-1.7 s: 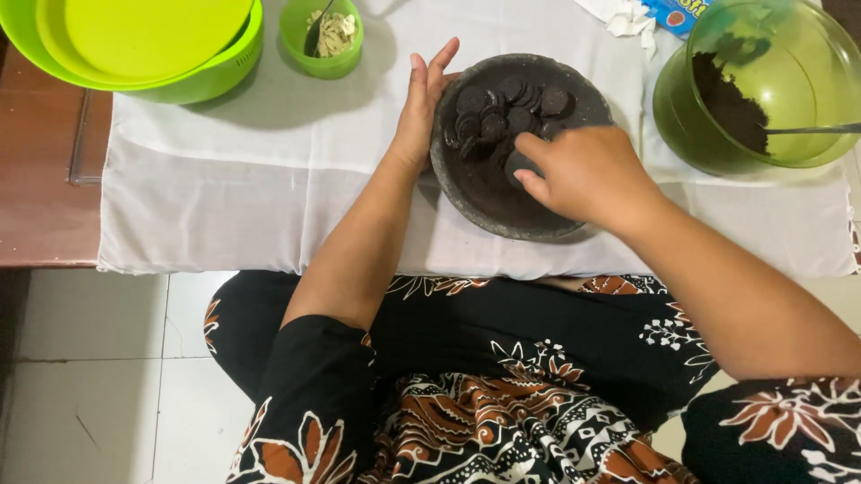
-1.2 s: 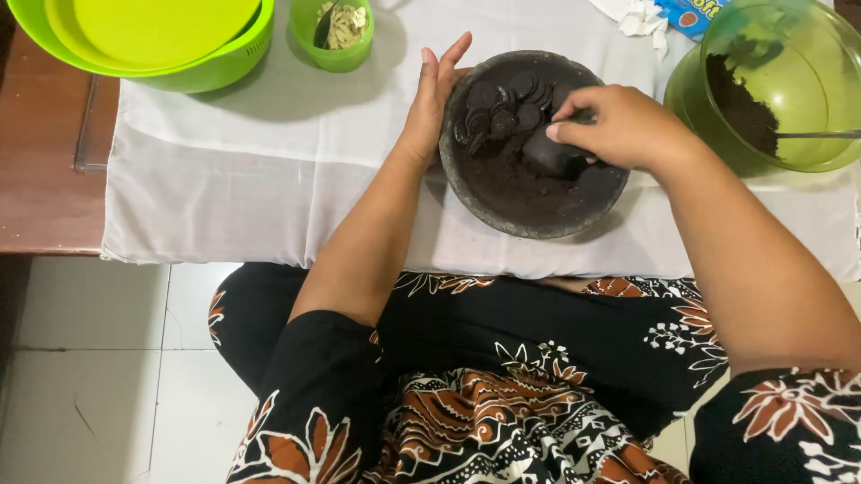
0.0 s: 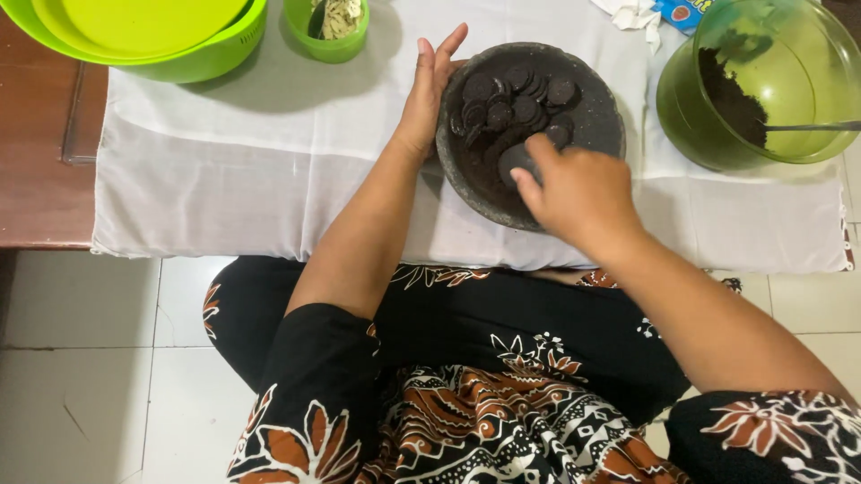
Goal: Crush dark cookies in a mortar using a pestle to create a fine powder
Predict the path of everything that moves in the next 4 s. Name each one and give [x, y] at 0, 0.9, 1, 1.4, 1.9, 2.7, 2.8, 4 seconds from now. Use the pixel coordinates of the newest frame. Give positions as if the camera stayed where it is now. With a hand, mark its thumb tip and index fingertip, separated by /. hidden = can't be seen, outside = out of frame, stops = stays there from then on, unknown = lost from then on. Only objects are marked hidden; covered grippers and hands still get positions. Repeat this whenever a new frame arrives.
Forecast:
dark stone pestle: [523, 164] [519, 154] [532, 166] [544, 170] [569, 167] [511, 164] [507, 168] [567, 159]
right hand: [526, 170]/[545, 156] [519, 158]/[518, 136] [530, 170]/[534, 148] [543, 180]/[549, 148] [576, 157]/[579, 156] [501, 154]/[515, 140] [496, 154]/[508, 141] [572, 158]/[577, 141]

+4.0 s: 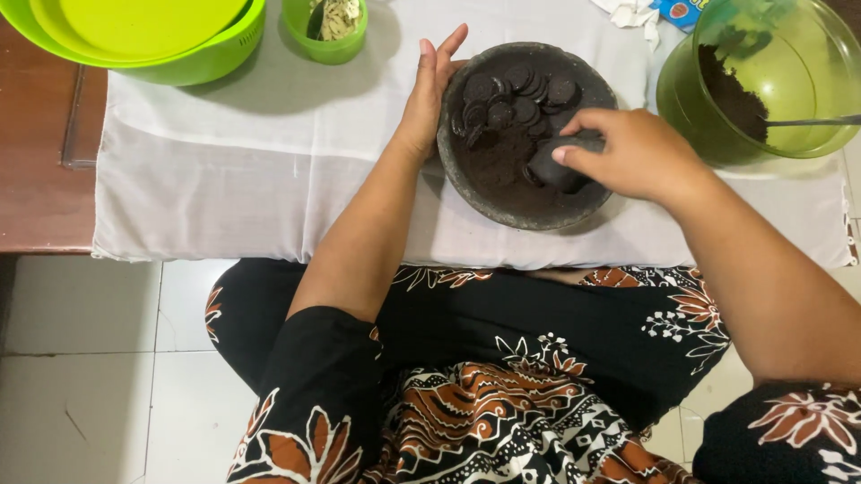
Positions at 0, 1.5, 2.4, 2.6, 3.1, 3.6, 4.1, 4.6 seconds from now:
dark stone pestle: [562, 160] [561, 161] [509, 172] [527, 147] [523, 167] [559, 164] [572, 155] [565, 154]
right hand: [567, 159]/[572, 141] [570, 148]/[573, 151] [515, 173]/[530, 152] [533, 142]/[538, 124] [515, 159]/[529, 142] [561, 161]/[567, 137] [576, 146]/[578, 143] [566, 135]/[568, 140]

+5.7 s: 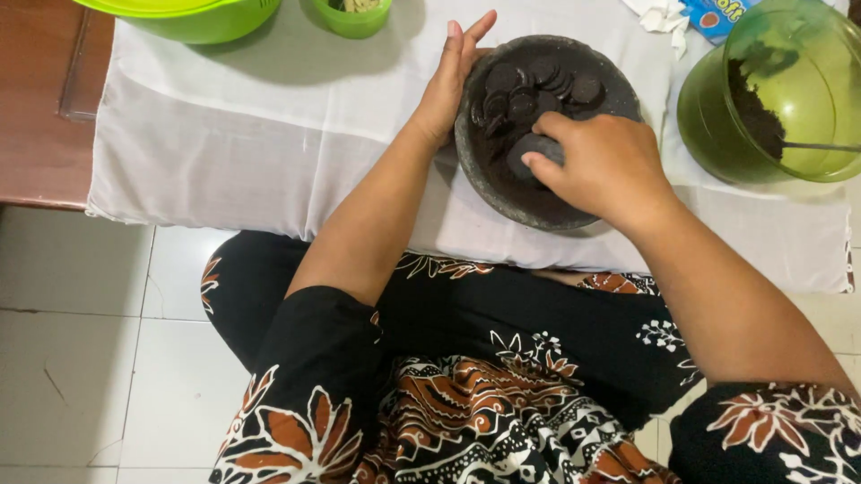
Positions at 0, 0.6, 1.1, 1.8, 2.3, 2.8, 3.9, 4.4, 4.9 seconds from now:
dark stone pestle: [537, 155] [604, 144] [591, 141] [586, 131] [549, 153] [522, 162] [537, 147] [519, 165] [536, 183]
right hand: [535, 159]/[550, 130] [617, 126]/[616, 131] [599, 118]/[602, 128] [590, 123]/[600, 108] [554, 153]/[566, 132] [527, 162]/[540, 144] [546, 140]/[549, 122] [520, 165]/[534, 146] [539, 184]/[552, 162]

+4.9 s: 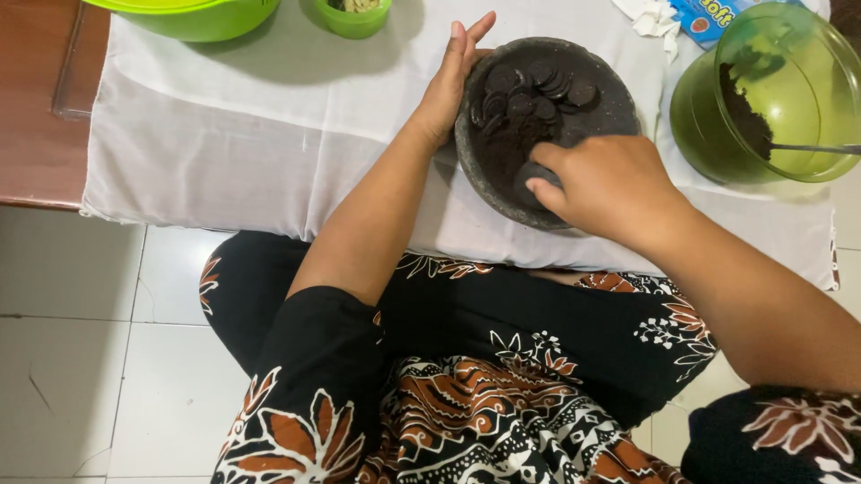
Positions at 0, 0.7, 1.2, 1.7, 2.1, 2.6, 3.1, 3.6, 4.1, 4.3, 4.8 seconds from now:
dark stone pestle: [537, 181] [563, 151] [549, 153] [534, 159] [533, 176] [596, 154] [527, 147] [524, 151] [589, 150] [603, 140] [622, 148]
left hand: [452, 29]/[496, 13] [452, 31]/[495, 13] [453, 33]/[494, 15] [455, 28]/[496, 12] [454, 27]/[498, 11] [454, 26]/[495, 10] [456, 27]/[495, 10] [453, 25]/[495, 9] [449, 17]/outside [431, 18]/[467, 4] [429, 39]/[441, 26]
right hand: [540, 182]/[553, 160] [572, 137]/[571, 132] [552, 156]/[561, 132] [534, 157]/[539, 139] [533, 174]/[544, 155] [607, 146]/[612, 143] [526, 148]/[536, 123] [518, 148]/[528, 133] [585, 143]/[601, 135] [581, 126]/[610, 108] [564, 121]/[622, 75]

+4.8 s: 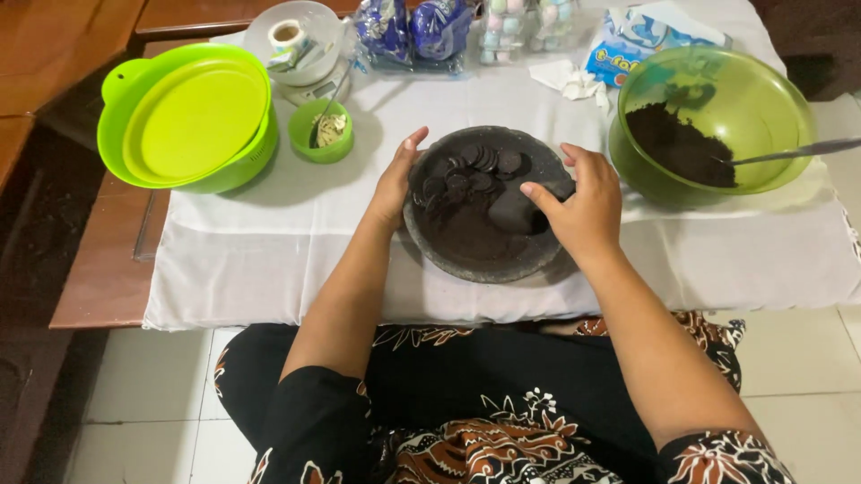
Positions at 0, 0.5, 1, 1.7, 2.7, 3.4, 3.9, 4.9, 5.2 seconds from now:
dark stone pestle: [527, 204] [546, 190] [546, 190] [546, 190] [490, 207] [464, 194] [444, 199] [472, 204] [542, 153]
round dark stone mortar: [488, 203] [510, 179] [509, 174] [487, 183] [467, 185] stops
left hand: [407, 141]/[423, 129] [408, 144]/[431, 141] [413, 64]/[473, 100] [416, 64]/[451, 88] [372, 129]/[405, 150] [359, 129]/[406, 143] [392, 138]/[407, 143] [382, 134]/[408, 150] [385, 135]/[415, 151]
right hand: [522, 188]/[562, 147] [638, 148]/[605, 126] [629, 223]/[606, 156] [577, 249]/[565, 202] [504, 232]/[525, 197] [484, 217]/[478, 182] [457, 206]/[454, 179] [487, 211]/[495, 186] [566, 143]/[565, 134]

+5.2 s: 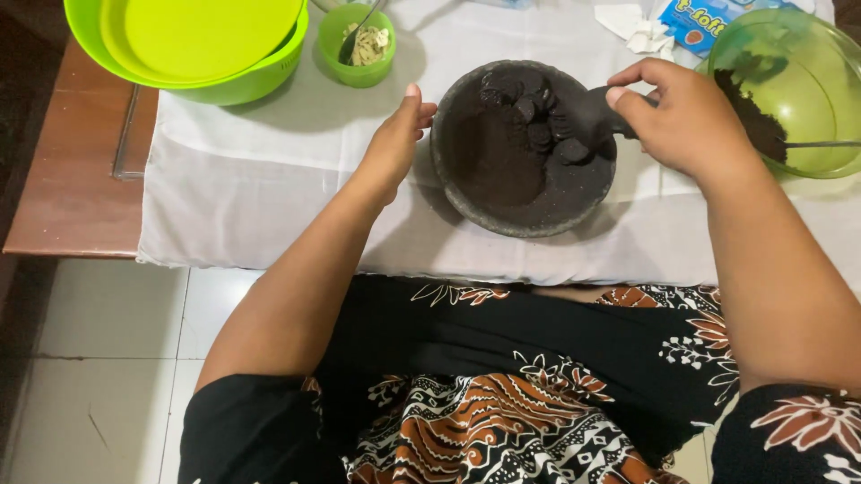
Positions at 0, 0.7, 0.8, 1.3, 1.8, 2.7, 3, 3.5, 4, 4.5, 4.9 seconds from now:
dark stone pestle: [600, 114] [594, 142] [588, 155] [542, 185] [519, 189] [511, 193] [507, 164] [492, 167] [471, 163] [507, 161] [552, 178]
left hand: [409, 91]/[438, 111] [404, 96]/[435, 111] [403, 99]/[435, 113] [393, 107]/[426, 120] [391, 104]/[426, 121] [390, 99]/[424, 114] [391, 104]/[426, 113] [385, 101]/[424, 113] stops
right hand: [621, 100]/[618, 90] [602, 140]/[613, 122] [595, 150]/[609, 133] [542, 190]/[545, 165] [524, 199]/[526, 172] [517, 210]/[515, 180] [508, 159]/[516, 140] [494, 172]/[495, 148] [468, 164]/[476, 143] [513, 162]/[518, 139] [553, 170]/[568, 158]

